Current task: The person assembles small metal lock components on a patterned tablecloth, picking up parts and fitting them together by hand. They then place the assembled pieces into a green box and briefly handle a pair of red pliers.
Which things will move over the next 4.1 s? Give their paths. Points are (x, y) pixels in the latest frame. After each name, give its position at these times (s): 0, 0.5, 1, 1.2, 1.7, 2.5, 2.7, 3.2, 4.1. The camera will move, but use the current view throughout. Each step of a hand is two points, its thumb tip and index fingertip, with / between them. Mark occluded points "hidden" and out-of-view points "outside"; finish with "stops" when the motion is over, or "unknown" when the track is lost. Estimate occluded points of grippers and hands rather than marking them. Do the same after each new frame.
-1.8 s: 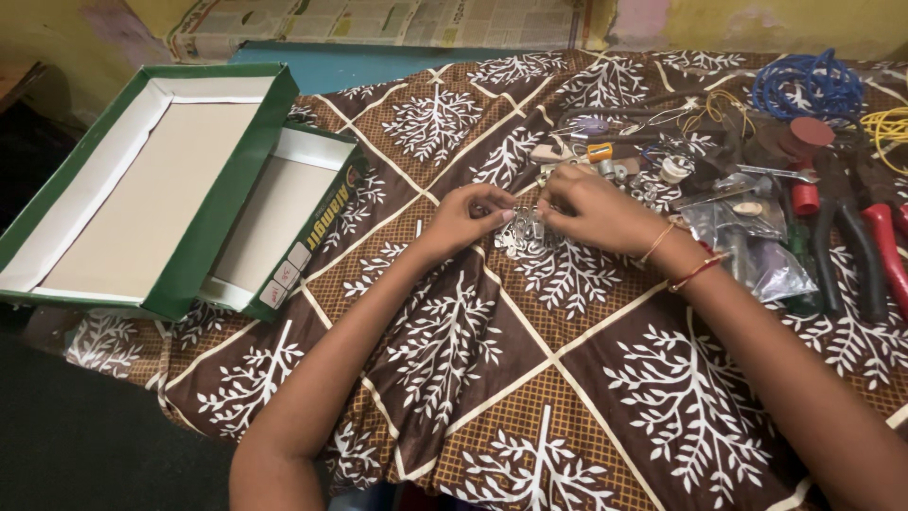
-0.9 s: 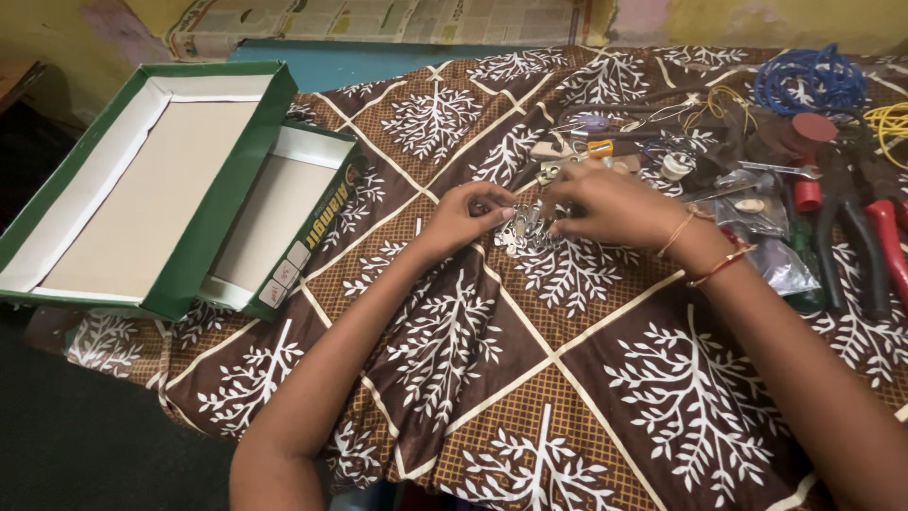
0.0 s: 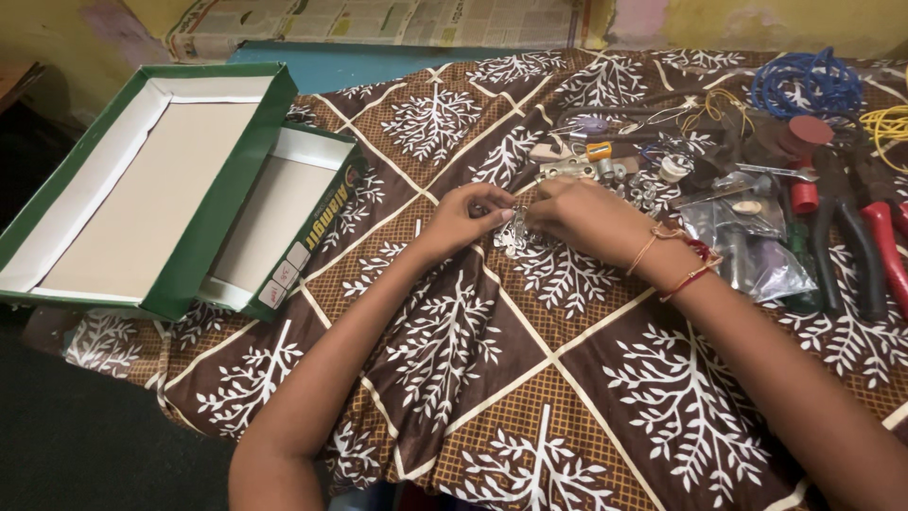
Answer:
right hand: (538, 232)/(535, 222) (539, 232)/(542, 226) (539, 240)/(538, 232) (536, 245)/(536, 234) (552, 228)/(538, 209) (562, 222)/(556, 208) (560, 228)/(557, 217) (565, 218)/(556, 206) (548, 252)/(531, 206)

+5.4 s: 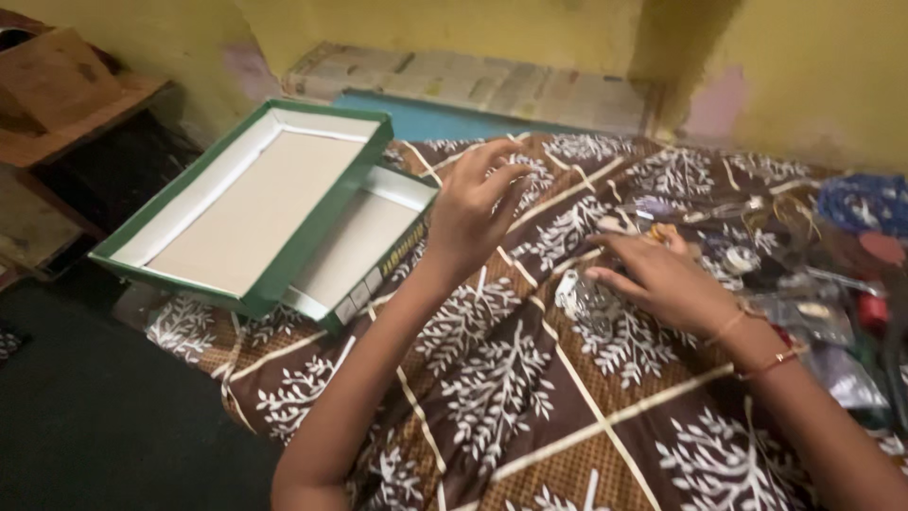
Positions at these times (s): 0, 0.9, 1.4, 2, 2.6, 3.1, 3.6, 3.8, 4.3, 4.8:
large green cardboard box tray: (250, 206) (258, 224) (266, 215) (374, 140) (607, 134) (569, 169) (465, 254) (469, 254) (455, 250) (451, 238)
left hand: (525, 188)/(522, 174) (279, 289)/(288, 256) (284, 284)/(274, 258) (337, 245)/(340, 243) (525, 251)/(543, 243) (531, 280)/(545, 266) (480, 398)/(486, 340) (448, 378)/(462, 345) (433, 358)/(440, 354) (491, 362)/(498, 340)
right hand: (594, 275)/(591, 243) (364, 220)/(330, 193) (353, 233)/(349, 209) (465, 204)/(454, 191) (723, 266)/(701, 215) (695, 226)/(684, 208) (594, 207)/(578, 187) (579, 210)/(570, 174) (542, 317)/(552, 281) (556, 328)/(564, 296)

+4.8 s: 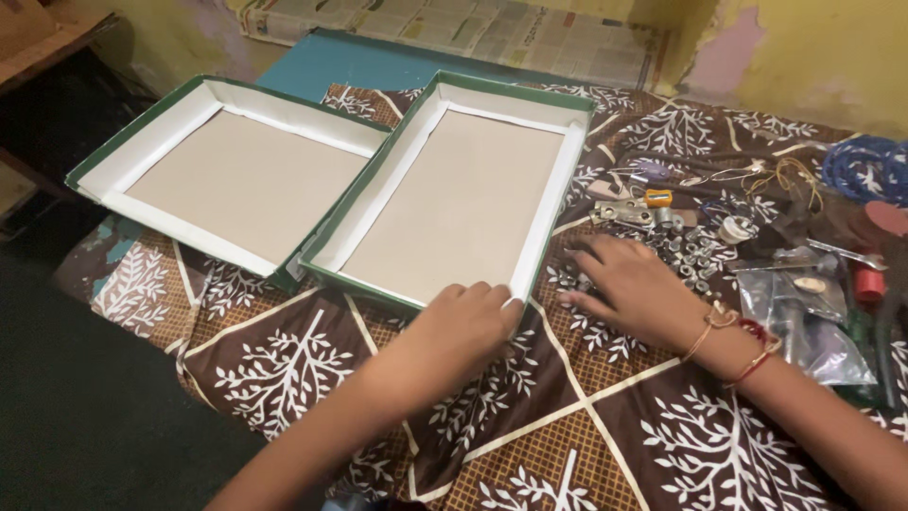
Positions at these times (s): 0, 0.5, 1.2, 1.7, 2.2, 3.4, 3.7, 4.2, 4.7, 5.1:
large green cardboard box tray: (457, 199) (460, 198) (474, 213) stops
left hand: (501, 338)/(510, 315) (497, 351)/(508, 342) (500, 276)/(491, 267) (506, 267)/(501, 218) stops
right hand: (569, 299)/(578, 264) (571, 275)/(574, 250) (585, 288)/(549, 266) (583, 286)/(541, 264) (578, 282)/(542, 271) (573, 288)/(554, 273) (574, 287)/(562, 274) (569, 292)/(546, 279) (566, 296)/(558, 283) (565, 293)/(552, 276)

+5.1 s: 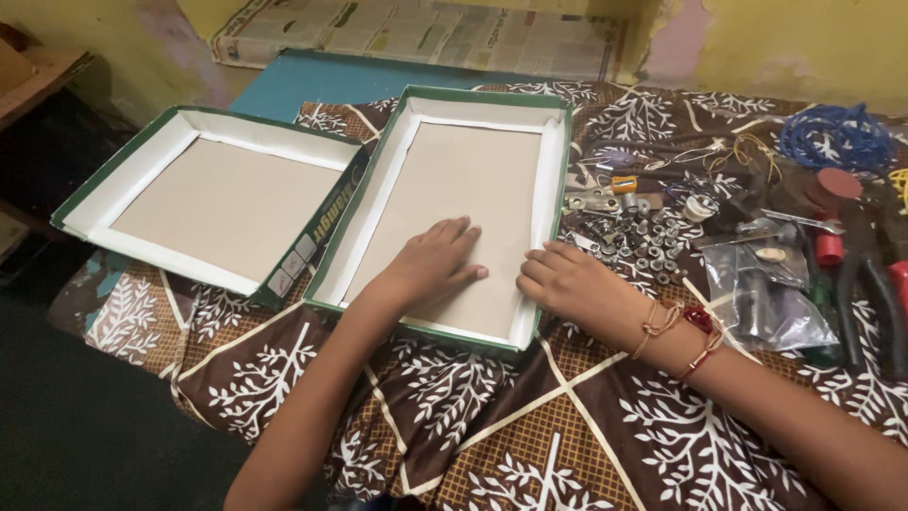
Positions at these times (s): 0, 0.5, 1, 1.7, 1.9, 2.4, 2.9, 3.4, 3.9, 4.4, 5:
large green cardboard box tray: (450, 221) (449, 223) (495, 215) stops
red-handled pliers: (902, 281) (902, 281) (902, 281) (902, 281) outside outside outside (812, 255) (614, 213) (432, 148) (420, 158)
left hand: (484, 271)/(472, 227) (484, 273)/(474, 230) (681, 274)/(686, 263) outside outside outside outside (872, 284)/(850, 283) (615, 231)/(609, 230) (413, 155)/(408, 150) (401, 151)/(388, 155)
right hand: (544, 294)/(530, 278) (544, 294)/(519, 276) (814, 174)/(793, 150) outside outside outside outside outside (649, 208)/(660, 199) (443, 143)/(456, 136) (420, 164)/(424, 126)

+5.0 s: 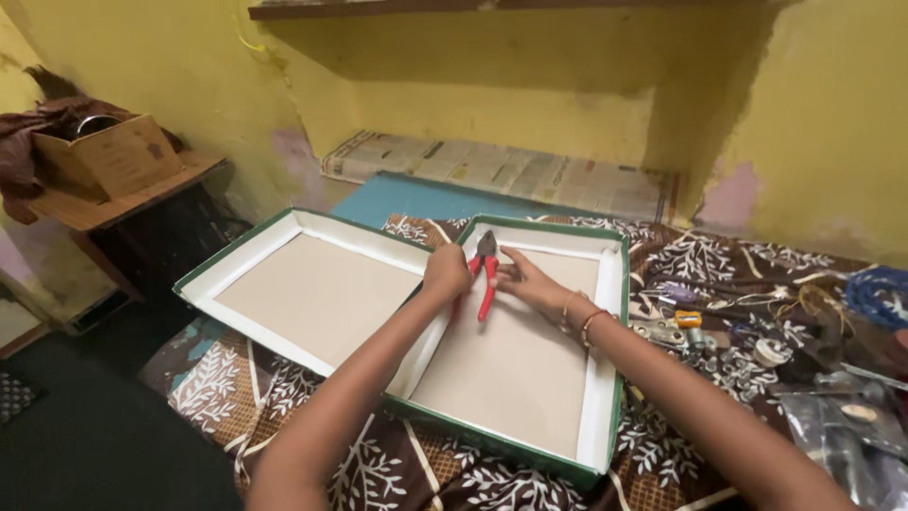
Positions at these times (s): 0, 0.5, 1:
left hand: (473, 269)/(461, 270) (458, 327)/(463, 295) (454, 333)/(459, 289)
right hand: (493, 283)/(499, 251) (490, 326)/(489, 254) (484, 314)/(502, 266)

